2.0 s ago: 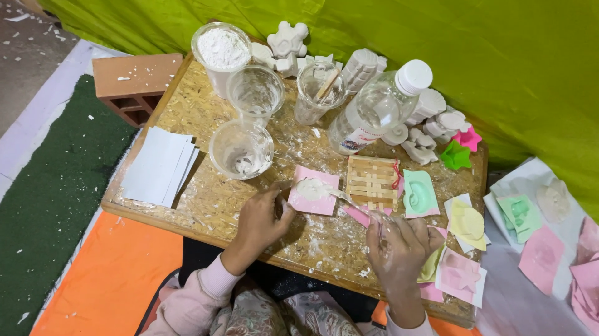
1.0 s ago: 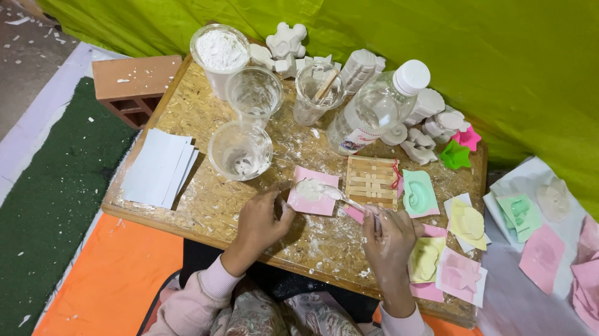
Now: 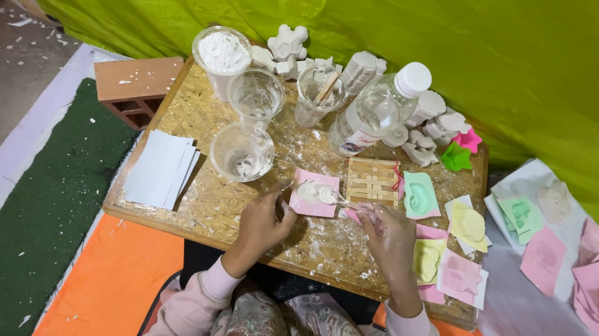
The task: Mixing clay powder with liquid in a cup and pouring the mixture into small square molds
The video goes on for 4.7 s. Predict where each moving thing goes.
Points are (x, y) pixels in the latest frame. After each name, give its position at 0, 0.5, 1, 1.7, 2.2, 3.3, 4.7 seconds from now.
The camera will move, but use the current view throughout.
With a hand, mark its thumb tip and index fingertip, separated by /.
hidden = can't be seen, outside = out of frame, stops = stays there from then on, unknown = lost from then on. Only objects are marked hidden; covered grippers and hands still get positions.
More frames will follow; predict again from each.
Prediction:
clear plastic spoon: (344, 203) (350, 201) (334, 211) (321, 215) (329, 211) (346, 202) (358, 202)
left hand: (287, 207)/(290, 181) (295, 216)/(292, 184) (297, 216)/(293, 182) (294, 215)/(291, 213) (297, 215)/(292, 187) (296, 216)/(293, 185) (296, 217)/(288, 207)
right hand: (363, 212)/(362, 205) (371, 218)/(370, 219) (348, 228)/(349, 233) (335, 230)/(335, 227) (341, 227)/(344, 225) (359, 221)/(358, 225) (378, 219)/(376, 221)

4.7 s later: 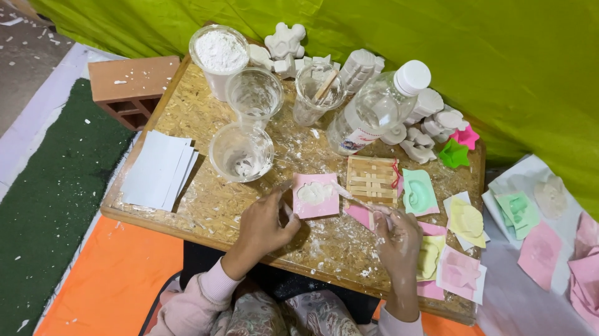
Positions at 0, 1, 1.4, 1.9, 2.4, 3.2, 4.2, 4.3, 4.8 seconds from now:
clear plastic spoon: (358, 201) (338, 205) (325, 211) (350, 208) (348, 201) (343, 200) (349, 200) (341, 202) (342, 194)
left hand: (296, 216)/(288, 207) (297, 215)/(291, 190) (294, 216)/(292, 198) (293, 213)/(292, 190) (296, 213)/(290, 194) (296, 213)/(290, 196) (292, 209)/(292, 185) (293, 213)/(292, 190) (294, 213)/(292, 196)
right hand: (378, 217)/(376, 219) (354, 219)/(353, 219) (344, 226)/(344, 225) (358, 215)/(361, 221) (369, 213)/(375, 229) (362, 209)/(361, 217) (372, 206)/(365, 197) (358, 206)/(361, 213) (358, 200)/(361, 209)

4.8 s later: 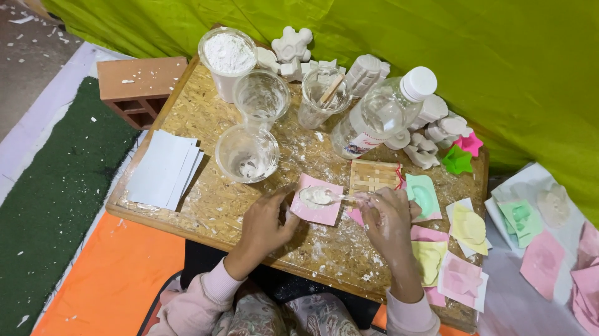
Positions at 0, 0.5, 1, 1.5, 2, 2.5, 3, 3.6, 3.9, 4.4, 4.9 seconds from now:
clear plastic spoon: (344, 198) (352, 194) (362, 210) (344, 207) (342, 216) (349, 216) (346, 203) (354, 202) (347, 205) (343, 210) (342, 214)
right hand: (361, 204)/(364, 213) (371, 203)/(370, 201) (382, 219)/(377, 212) (369, 219)/(367, 229) (363, 231)/(359, 222) (362, 225)/(362, 217) (367, 210)/(362, 214) (372, 212)/(367, 203) (364, 213)/(365, 227) (366, 216)/(363, 224) (362, 228)/(356, 221)

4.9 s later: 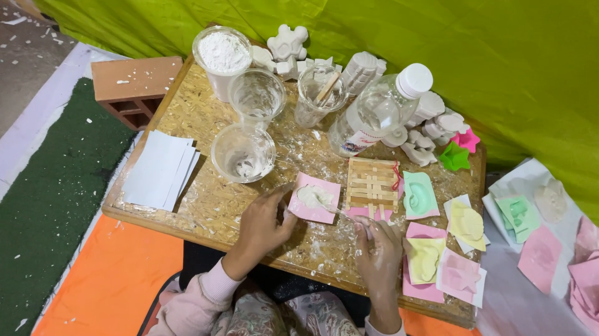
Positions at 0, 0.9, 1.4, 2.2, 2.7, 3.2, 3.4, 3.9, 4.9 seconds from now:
clear plastic spoon: (341, 213) (345, 211) (342, 213) (340, 202) (348, 202) (345, 207) (341, 207) (347, 208) (361, 208)
right hand: (360, 226)/(355, 219) (361, 225)/(357, 217) (357, 227)/(354, 220) (361, 206)/(352, 204) (366, 208)/(360, 209) (366, 213)/(361, 213) (361, 215)/(359, 225) (369, 219)/(365, 223) (380, 218)/(378, 222)

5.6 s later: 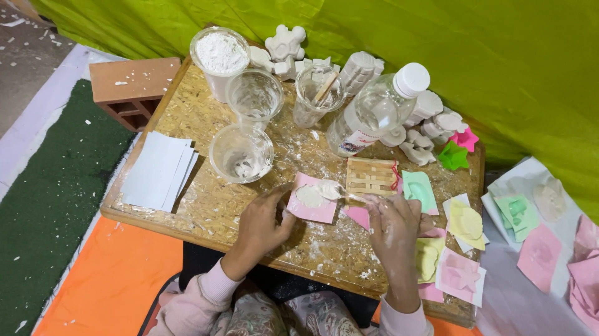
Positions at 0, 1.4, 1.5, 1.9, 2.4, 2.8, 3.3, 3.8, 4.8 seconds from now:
clear plastic spoon: (353, 196) (369, 198) (365, 199) (364, 195) (362, 192) (359, 203) (339, 218) (326, 221) (324, 219)
left hand: (288, 211)/(291, 185) (288, 211)/(294, 183) (288, 210)/(294, 183) (288, 210)/(294, 184) (290, 213)/(286, 182) (295, 225)/(294, 185) (295, 225)/(292, 193) (297, 224)/(291, 199) (296, 224)/(288, 189)
right hand: (374, 204)/(368, 198) (393, 206)/(383, 208) (386, 205)/(378, 202) (391, 204)/(376, 197) (388, 204)/(384, 207) (380, 218)/(375, 221) (355, 235)/(355, 246) (337, 238)/(341, 242) (337, 237)/(339, 240)

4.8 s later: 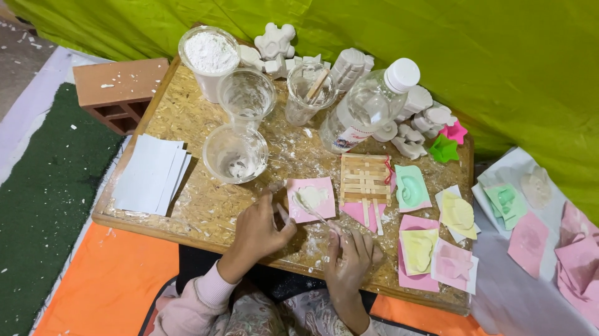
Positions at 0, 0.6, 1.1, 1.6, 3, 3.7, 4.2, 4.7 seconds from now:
clear plastic spoon: (319, 217) (322, 220) (322, 220) (320, 213) (339, 202) (372, 193) (259, 153) (250, 144)
pink square mold: (311, 200) (311, 198) (311, 199) (311, 199) (309, 200) (307, 203) (290, 215) (290, 215)
left hand: (292, 222)/(282, 188) (291, 222)/(281, 189) (290, 221)/(283, 186) (290, 221)/(277, 185) (291, 221)/(283, 190) (289, 217)/(286, 182) (288, 217)/(283, 203) (273, 201)/(263, 192)
right hand: (333, 233)/(335, 236) (333, 238)/(337, 237) (333, 236)/(333, 236) (333, 227)/(335, 221) (359, 214)/(355, 212) (397, 211)/(391, 203) (292, 163)/(284, 167) (279, 142)/(273, 143)

